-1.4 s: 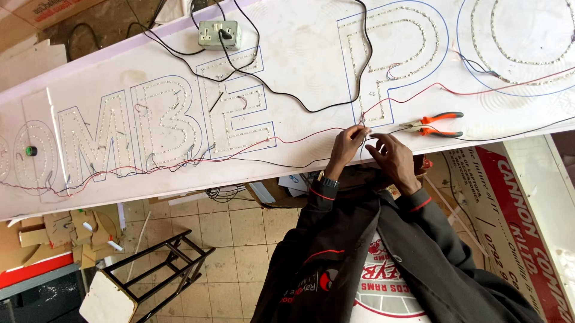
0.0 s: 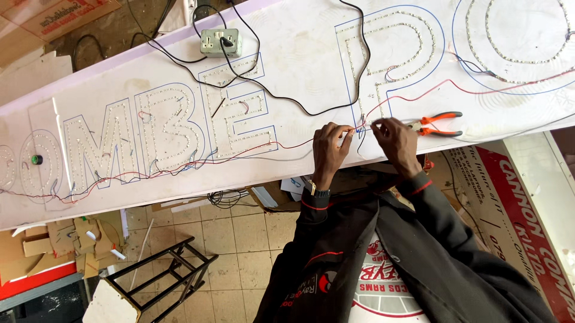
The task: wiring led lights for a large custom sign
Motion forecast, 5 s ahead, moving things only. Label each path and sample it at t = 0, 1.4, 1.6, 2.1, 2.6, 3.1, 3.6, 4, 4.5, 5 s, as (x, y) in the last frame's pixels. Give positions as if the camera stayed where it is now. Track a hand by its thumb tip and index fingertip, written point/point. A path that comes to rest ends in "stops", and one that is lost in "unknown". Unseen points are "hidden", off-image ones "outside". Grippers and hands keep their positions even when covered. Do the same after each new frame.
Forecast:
long thin black wire: (361, 132) (343, 127) stops
left hand: (353, 132)/(351, 132) (369, 137)/(359, 127) (366, 135)/(359, 125) (367, 135)/(366, 132) (368, 139)/(367, 138) (366, 136)/(363, 131) (365, 136)/(362, 135) stops
right hand: (372, 126)/(375, 126) (372, 136)/(372, 134) (372, 133)/(373, 130) (370, 132)/(368, 128) (368, 133)/(368, 133) (364, 131)/(366, 128) (367, 123)/(368, 119) (361, 144)/(369, 136) (366, 138)/(370, 133) (369, 136)/(368, 135)

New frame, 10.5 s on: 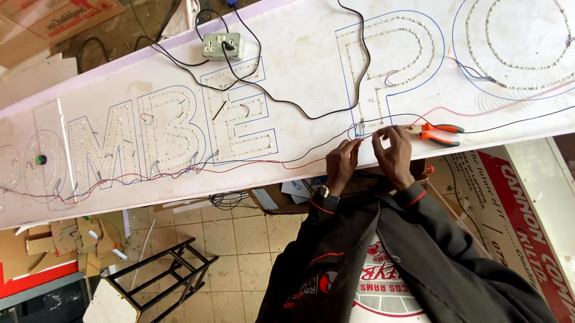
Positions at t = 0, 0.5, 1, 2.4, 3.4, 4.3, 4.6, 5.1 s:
long red wire: (365, 138) (361, 141) (364, 141) (358, 143) (362, 143) (361, 142) (364, 144) (317, 156)
long thin black wire: (347, 130) (347, 130) (347, 130) (347, 130) (347, 130) (347, 130) (347, 130) (357, 122)
left hand: (360, 143)/(363, 141) (361, 146)/(362, 141) (361, 144)/(364, 144) (359, 146)/(359, 144) (362, 145)/(362, 145) (361, 145)/(361, 145) (364, 147)/(363, 147) (350, 123)/(349, 119)
right hand: (374, 134)/(376, 136) (361, 141)/(362, 144) (364, 141)/(368, 141) (360, 141)/(364, 146) (367, 143)/(369, 144) (367, 143)/(366, 142) (370, 144)/(372, 149) (361, 125)/(357, 115)

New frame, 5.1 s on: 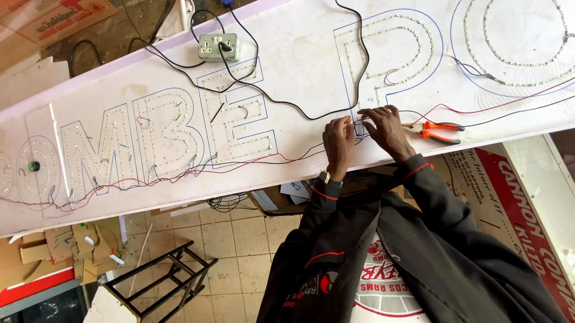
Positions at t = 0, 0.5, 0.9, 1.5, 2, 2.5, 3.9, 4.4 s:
orange-handled pliers: (430, 130) (430, 130) (430, 130) (430, 130) (430, 130) (430, 130) (439, 135) (448, 126)
long red wire: (316, 153) (316, 153) (316, 153) (316, 153) (316, 153) (316, 153) (435, 128) (400, 140)
long thin black wire: (358, 122) (362, 125) (361, 128) (358, 130) (361, 134) (361, 132) (381, 138) (397, 144)
left hand: (352, 122)/(350, 119) (361, 117)/(364, 131) (358, 130)/(358, 131) (354, 135)/(359, 128) (357, 139)/(363, 134) (357, 134)/(360, 132) (428, 131)/(429, 123) (390, 143)/(389, 139)
right hand: (362, 125)/(358, 115) (366, 123)/(365, 123) (364, 125)/(360, 126) (361, 133)/(363, 134) (363, 130)/(365, 138) (367, 132)/(363, 132) (440, 146)/(434, 127) (465, 142)/(467, 120)

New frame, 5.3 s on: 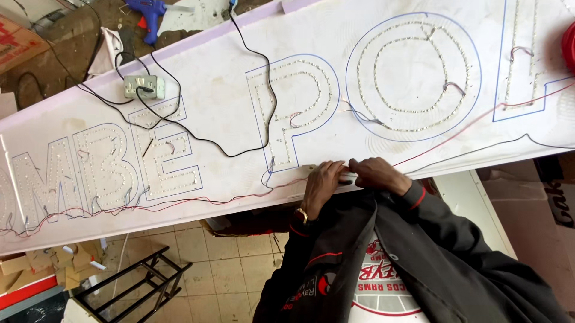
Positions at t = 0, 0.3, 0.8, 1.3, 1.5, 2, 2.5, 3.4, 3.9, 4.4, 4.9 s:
orange-handled pliers: (345, 176) (345, 176) (345, 176) (345, 176) (345, 176) (338, 177) (366, 163) (361, 145) (370, 141) (371, 141) (369, 136)
long red wire: (346, 168) (340, 154) (339, 152) (358, 147) (359, 150) (404, 166) stops
long thin black wire: (347, 172) (346, 159) (351, 154) (361, 138) (363, 137) (348, 128) (346, 128) (353, 136) (356, 136) (358, 130) (356, 135)
left hand: (342, 168)/(345, 163) (334, 154)/(329, 162) (346, 159)/(338, 159) (355, 140)/(352, 142) (351, 140)/(350, 141) (344, 134)/(341, 136) (338, 137)/(339, 130) (349, 141)/(351, 141) (352, 143)/(362, 146) (334, 134)/(340, 121) (338, 136)/(343, 123)
right hand: (356, 179)/(357, 172) (357, 156)/(359, 156) (361, 153)/(361, 150) (365, 142)/(368, 138) (374, 144)/(376, 137) (329, 182)/(338, 174) (369, 172)/(376, 167) (358, 156)/(359, 155) (365, 155)/(376, 150) (367, 154)/(380, 139) (366, 143)/(374, 142)

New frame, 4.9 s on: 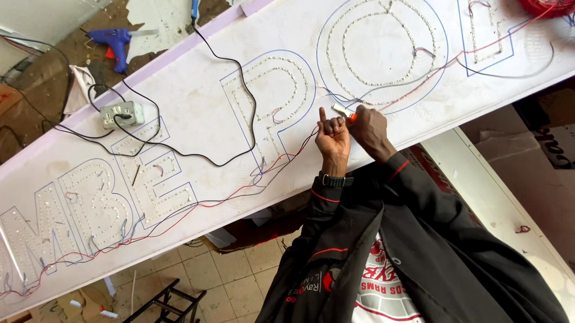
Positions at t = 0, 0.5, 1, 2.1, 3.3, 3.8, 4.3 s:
orange-handled pliers: (350, 115) (367, 122) (360, 126) (354, 119) (408, 94) stops
long red wire: (386, 106) (386, 106) (343, 113) (334, 114) (341, 130) stops
long thin black wire: (338, 117) (335, 105) (335, 105) (335, 105) (339, 117) stops
left hand: (320, 122)/(322, 108) (338, 133)/(329, 110) (338, 122)/(339, 118) (315, 119)/(317, 104) (313, 134)/(317, 126) (339, 123)/(341, 118) (335, 121)/(338, 122)
right hand: (349, 123)/(357, 120) (372, 132)/(379, 130) (365, 135)/(372, 132) (352, 125)/(357, 121) (340, 123)/(341, 118) (344, 126)/(342, 126) (343, 116)/(340, 115)

